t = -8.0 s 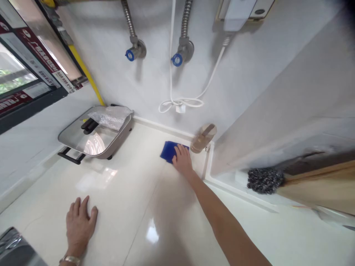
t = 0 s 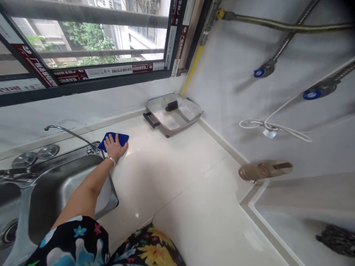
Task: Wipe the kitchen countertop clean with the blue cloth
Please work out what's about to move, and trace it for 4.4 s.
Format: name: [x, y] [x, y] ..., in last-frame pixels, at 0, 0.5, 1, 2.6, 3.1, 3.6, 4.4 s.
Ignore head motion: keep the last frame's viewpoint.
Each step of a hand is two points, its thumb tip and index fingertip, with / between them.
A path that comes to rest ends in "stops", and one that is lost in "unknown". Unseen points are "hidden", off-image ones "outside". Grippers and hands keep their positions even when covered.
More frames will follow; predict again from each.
blue cloth: [113, 143] [132, 169] [171, 197] [218, 149] [195, 132] [184, 140] [180, 183]
left hand: [127, 143]/[116, 135] [141, 178]/[139, 162] [174, 218]/[182, 195] [227, 158]/[226, 147] [204, 140]/[200, 130] [193, 148]/[190, 136] [184, 198]/[190, 181]

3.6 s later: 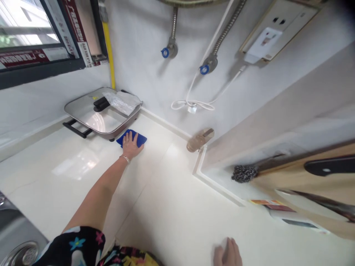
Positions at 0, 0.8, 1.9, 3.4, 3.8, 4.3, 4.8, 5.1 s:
blue cloth: [131, 140] [137, 188] [199, 206] [141, 201] [154, 173] [172, 163] [179, 182] [178, 215]
left hand: [143, 145]/[137, 134] [145, 201]/[146, 181] [205, 228]/[210, 206] [144, 218]/[154, 199] [161, 184]/[162, 169] [180, 174]/[179, 159] [185, 197]/[187, 179] [183, 235]/[191, 212]

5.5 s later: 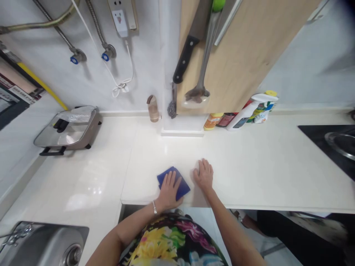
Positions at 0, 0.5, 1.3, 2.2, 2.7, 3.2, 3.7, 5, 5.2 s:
blue cloth: [174, 183] [197, 189] [203, 191] [239, 175] [241, 155] [232, 140] [219, 137] [201, 158] [188, 166]
left hand: [182, 198]/[181, 177] [202, 209]/[206, 186] [145, 154]/[141, 148] [141, 155]/[137, 148] stops
right hand: [196, 170]/[199, 161] [212, 175]/[208, 169] [199, 189]/[200, 178] [235, 171]/[244, 166] [237, 150]/[245, 147] [228, 136]/[235, 133] [214, 133]/[219, 128] [196, 157]/[198, 150] [184, 165]/[187, 156]

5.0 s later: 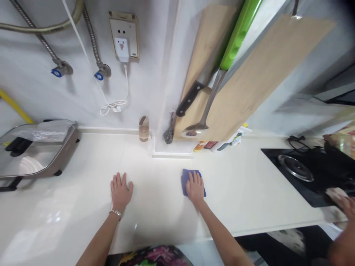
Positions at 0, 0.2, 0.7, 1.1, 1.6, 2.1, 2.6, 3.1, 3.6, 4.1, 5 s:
blue cloth: [193, 183] [182, 192] [157, 185] [156, 170] [170, 170] [189, 170] [196, 178] [183, 198] [155, 218] [199, 225] [225, 188]
right hand: [189, 182]/[190, 173] [177, 192]/[180, 181] [151, 186]/[154, 175] [151, 169]/[154, 161] [166, 170]/[166, 161] [186, 169]/[186, 161] [193, 176]/[196, 170] [180, 196]/[184, 186] [149, 221]/[150, 205] [197, 227]/[197, 212] [221, 184]/[227, 179]

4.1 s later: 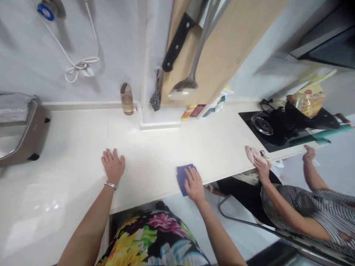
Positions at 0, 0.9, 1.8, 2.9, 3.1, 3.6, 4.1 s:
blue cloth: [188, 179] [208, 148] [202, 129] [167, 152] [151, 158] [144, 162] [140, 170]
left hand: [123, 157]/[115, 150] [122, 156]/[115, 149] [122, 156]/[115, 149] [121, 159]/[115, 152] [121, 161]/[117, 154] [148, 160]/[146, 152] [154, 173]/[148, 158]
right hand: [186, 180]/[186, 170] [205, 146]/[210, 141] [199, 127]/[201, 123] [163, 151]/[167, 143] [147, 158]/[150, 148] [170, 171]/[170, 162] [174, 175]/[174, 166]

